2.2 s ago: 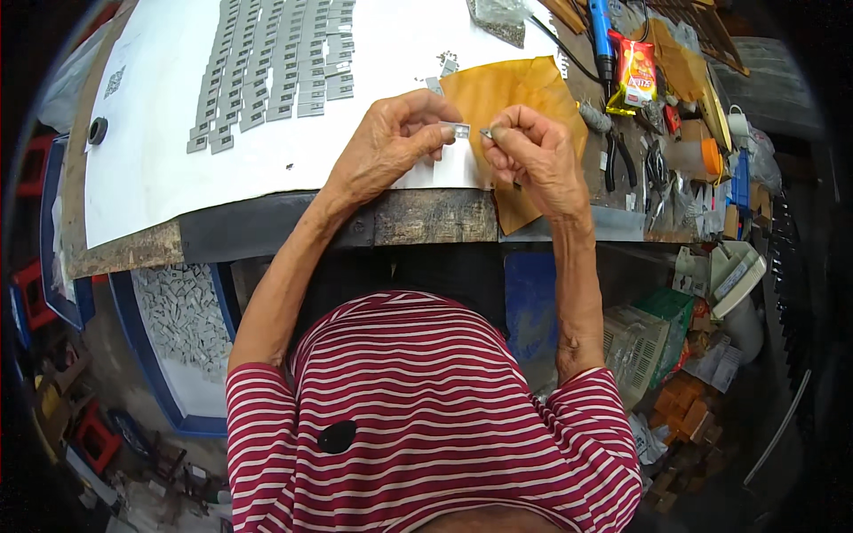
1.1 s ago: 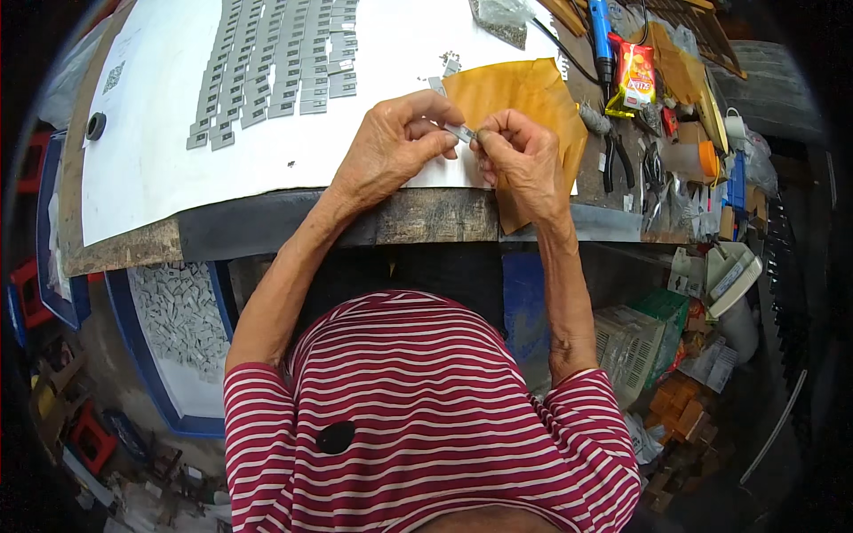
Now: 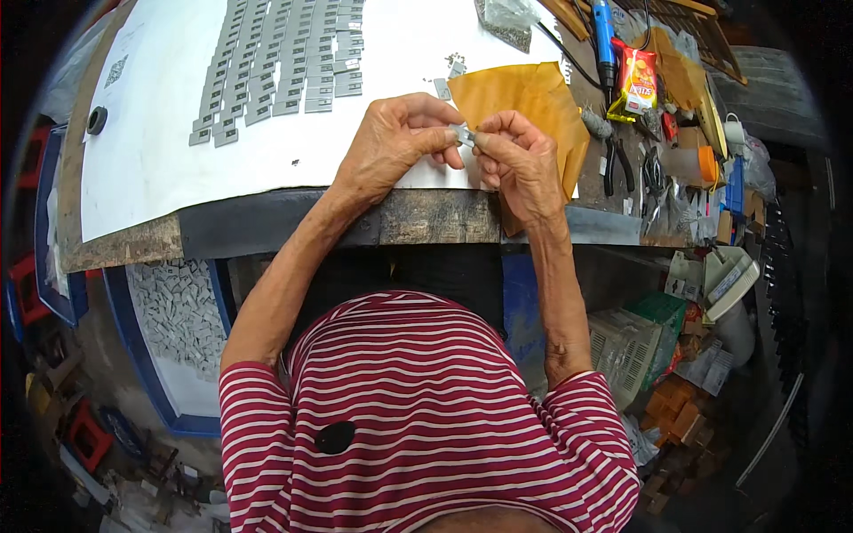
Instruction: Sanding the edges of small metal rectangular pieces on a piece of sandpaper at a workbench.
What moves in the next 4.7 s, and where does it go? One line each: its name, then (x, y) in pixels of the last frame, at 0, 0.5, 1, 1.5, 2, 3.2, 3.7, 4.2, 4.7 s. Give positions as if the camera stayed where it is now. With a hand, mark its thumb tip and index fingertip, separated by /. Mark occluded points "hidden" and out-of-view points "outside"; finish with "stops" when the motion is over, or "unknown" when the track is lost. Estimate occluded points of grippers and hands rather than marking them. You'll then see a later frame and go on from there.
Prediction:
small gray rectangular metal piece: (461, 135) (461, 137) (462, 141) (401, 136) (342, 130) (312, 130) stops
left hand: (452, 133)/(459, 125) (453, 136)/(460, 128) (456, 145)/(464, 129) (394, 142)/(398, 124) (335, 137)/(339, 124) (439, 126)/(436, 114) (442, 119)/(455, 102) (455, 129)/(454, 108) (460, 133)/(456, 116)
right hand: (482, 135)/(483, 135) (476, 136)/(470, 133) (479, 136)/(475, 135) (467, 131)/(453, 128) (489, 143)/(476, 138) (554, 144)/(547, 139) (539, 147)/(538, 142) stops

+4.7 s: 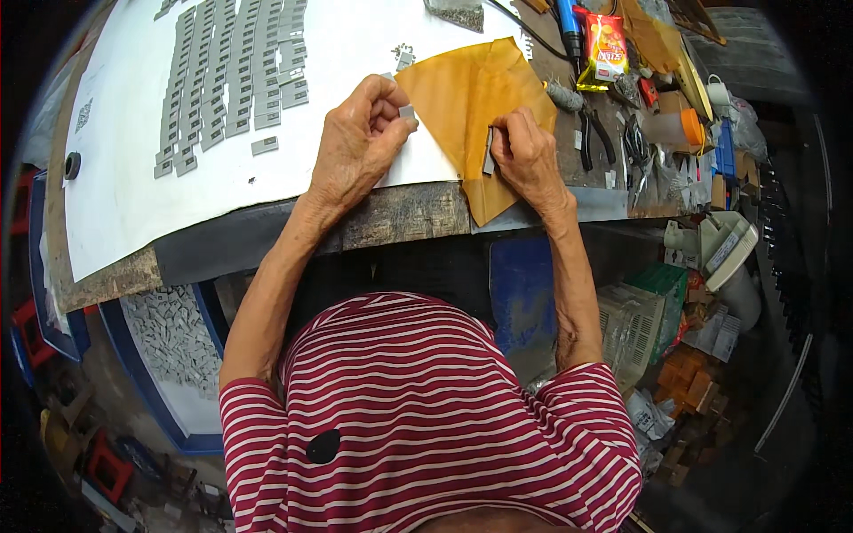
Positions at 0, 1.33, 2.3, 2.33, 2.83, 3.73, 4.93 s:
small gray rectangular metal piece: (408, 116) (421, 122) (424, 120) (424, 121) (425, 127) (423, 127) (365, 116)
right hand: (500, 129)/(503, 125) (505, 112)/(497, 114) (448, 121)/(445, 119) (447, 121)/(445, 120) (443, 129)/(445, 126) (439, 128)/(434, 129) (454, 118)/(442, 116)

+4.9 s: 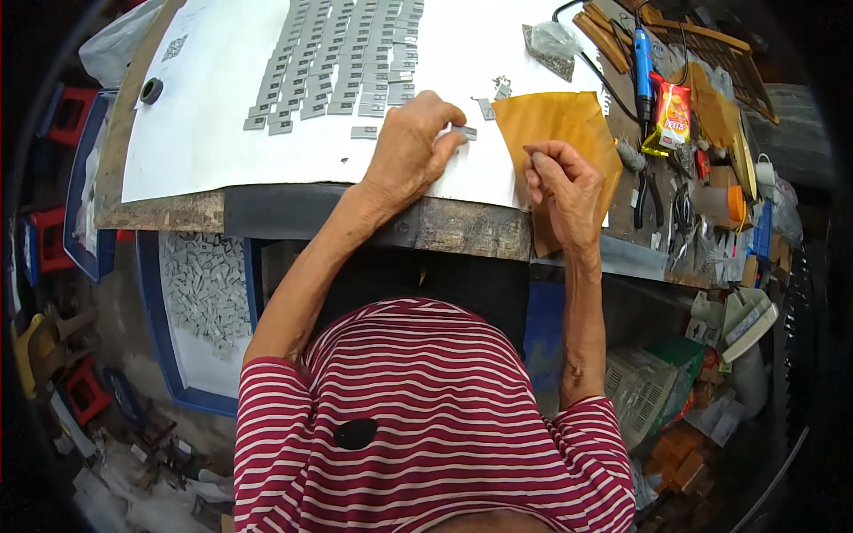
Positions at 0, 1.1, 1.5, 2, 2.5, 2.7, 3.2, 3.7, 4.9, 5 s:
small gray rectangular metal piece: (464, 132) (396, 119) stops
small gray rectangular metal piece: (486, 109) (486, 109) (487, 113) (487, 118) (487, 123) (487, 124) hidden hidden (503, 155) (503, 155)
left hand: (459, 136)/(459, 122) (472, 117)/(482, 104) (478, 124)/(482, 109) (464, 124)/(479, 113) (464, 124)/(475, 114) (467, 123)/(477, 113) (466, 124)/(479, 114) (462, 124)/(481, 111) (492, 156)/(506, 149) (493, 158)/(507, 150)
right hand: (539, 155)/(528, 150) (558, 170)/(548, 162) (567, 174)/(559, 168) (587, 176)/(584, 171) (572, 176)/(573, 171) (573, 177)/(574, 171) (572, 177)/(575, 173) (583, 168)/(580, 178) (524, 155)/(523, 157) (524, 155)/(523, 156)

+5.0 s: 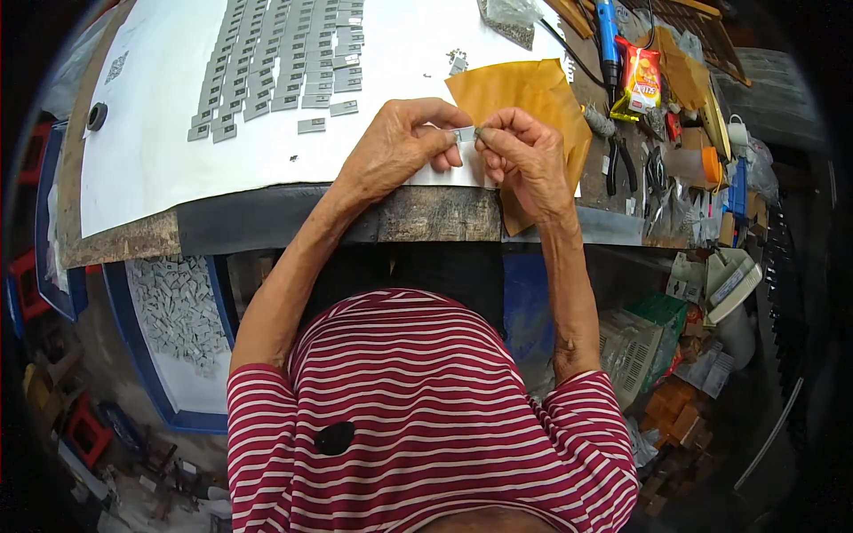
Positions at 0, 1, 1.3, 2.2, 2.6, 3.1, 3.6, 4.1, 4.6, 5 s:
small gray rectangular metal piece: (460, 135) (458, 123) (462, 129) (465, 132) (468, 130) (464, 130) (346, 124) (273, 127) (276, 123) (269, 132)
left hand: (450, 137)/(465, 127) (450, 110)/(457, 104) (455, 116)/(461, 115) (458, 119)/(460, 120) (458, 124)/(462, 121) (455, 137)/(455, 118) (342, 131)/(341, 115) (273, 130)/(268, 118) (263, 133)/(260, 115) (392, 204)/(398, 189)
right hand: (484, 131)/(484, 132) (483, 129)/(480, 123) (479, 131)/(476, 127) (475, 130)/(470, 129) (480, 128)/(473, 126) (481, 124)/(472, 125) (511, 140)/(496, 132) (512, 168)/(501, 157) (549, 329)/(532, 330) (640, 512)/(621, 527)

